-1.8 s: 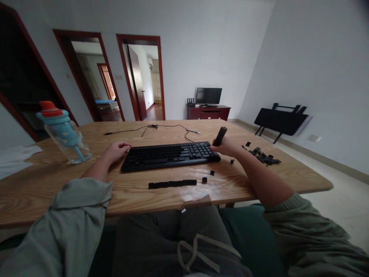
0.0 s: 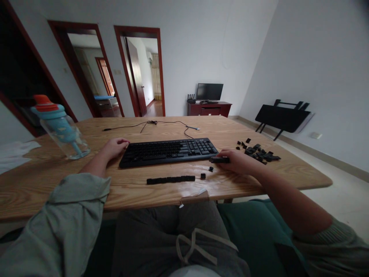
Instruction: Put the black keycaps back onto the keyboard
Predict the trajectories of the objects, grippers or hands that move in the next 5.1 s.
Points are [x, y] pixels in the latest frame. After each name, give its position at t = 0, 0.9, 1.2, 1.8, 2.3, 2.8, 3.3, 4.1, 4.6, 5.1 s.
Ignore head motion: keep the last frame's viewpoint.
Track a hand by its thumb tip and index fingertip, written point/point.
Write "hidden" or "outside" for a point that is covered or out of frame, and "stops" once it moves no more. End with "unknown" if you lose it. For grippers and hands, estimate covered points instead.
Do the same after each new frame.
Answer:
long black spacebar keycap: [220, 160] [222, 157] [220, 161] [220, 158] [219, 161] [249, 145] [225, 153] [226, 141] [228, 160] [264, 155]
small black keycap: hidden [216, 160] [215, 165] [215, 162] [214, 167] stops
small black keycap: hidden hidden hidden hidden hidden [232, 157] [225, 157] [214, 148] [225, 167] [226, 172]
right hand: [218, 165]/[214, 162] [219, 164]/[216, 161] [219, 168]/[215, 164] [217, 165]/[215, 162] [217, 170]/[215, 166] [243, 154]/[244, 154] [226, 159]/[227, 161] [214, 153]/[212, 148] [224, 168]/[226, 171] [264, 161]/[260, 158]

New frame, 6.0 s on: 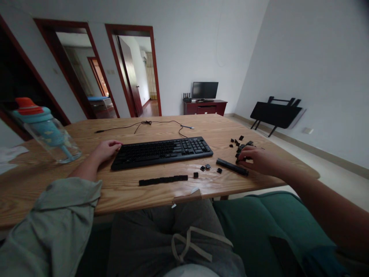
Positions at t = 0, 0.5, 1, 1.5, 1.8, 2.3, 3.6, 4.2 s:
small black keycap: [238, 161] [229, 158] [226, 158] [226, 158] [226, 158] [226, 158] hidden hidden
small black keycap: hidden [237, 143] [238, 144] [218, 142] [204, 144] [200, 131] [195, 134] [198, 133]
right hand: [239, 162]/[239, 163] [230, 159]/[230, 160] [239, 143]/[237, 144] [216, 140]/[213, 143] [204, 141]/[199, 146] [201, 133]/[204, 131] [195, 134]/[195, 135] [198, 132]/[198, 133]

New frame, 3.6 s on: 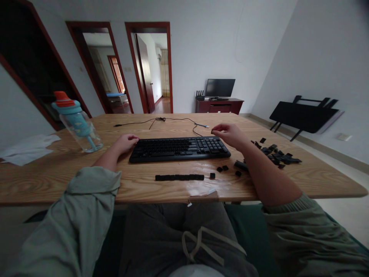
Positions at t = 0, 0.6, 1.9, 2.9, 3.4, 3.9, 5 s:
small black keycap: [213, 132] [216, 131] [219, 138] [219, 138] [190, 134] [189, 136] [186, 140]
left hand: [141, 141]/[139, 141] [141, 140]/[139, 141] [140, 140]/[139, 141] [140, 140]/[138, 141] [191, 139]/[193, 136] [188, 140]/[188, 136] [186, 142]/[186, 142]
right hand: [212, 132]/[212, 133] [216, 131]/[215, 132] [217, 140]/[217, 140] [218, 141]/[217, 141] [190, 136]/[192, 137] [190, 135]/[191, 134] [197, 138]/[194, 137]

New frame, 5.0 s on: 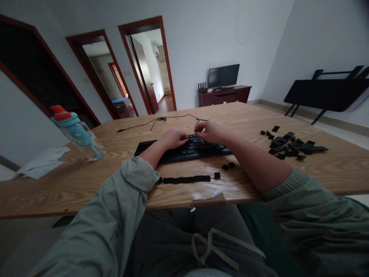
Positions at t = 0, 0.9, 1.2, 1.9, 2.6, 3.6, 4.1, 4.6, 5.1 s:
small black keycap: [160, 181] [160, 181] [160, 181] [160, 181] [160, 181] [160, 181] [159, 180] [138, 146] [139, 146]
left hand: [187, 140]/[188, 141] [187, 142]/[189, 141] [187, 140]/[189, 139] [187, 141]/[188, 141] [186, 139]/[189, 135] [146, 188]/[150, 185] [157, 179]/[158, 179] [139, 149]/[140, 148] [139, 149]/[141, 149]

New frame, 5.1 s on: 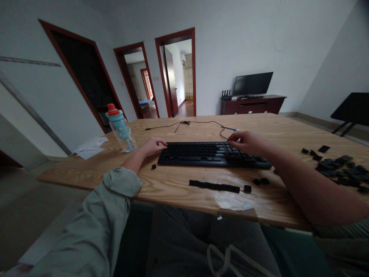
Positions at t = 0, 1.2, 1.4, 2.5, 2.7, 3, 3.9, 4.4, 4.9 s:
small black keycap: [191, 182] [191, 182] [191, 182] [191, 182] [191, 182] [191, 182] [191, 182] [191, 181] [170, 140]
left hand: [166, 147]/[167, 147] [164, 147]/[167, 146] [165, 147]/[167, 146] [165, 148]/[167, 147] [164, 147]/[168, 147] [165, 147]/[168, 148] [161, 147]/[166, 145] [191, 184]/[193, 177] [172, 145]/[173, 142]

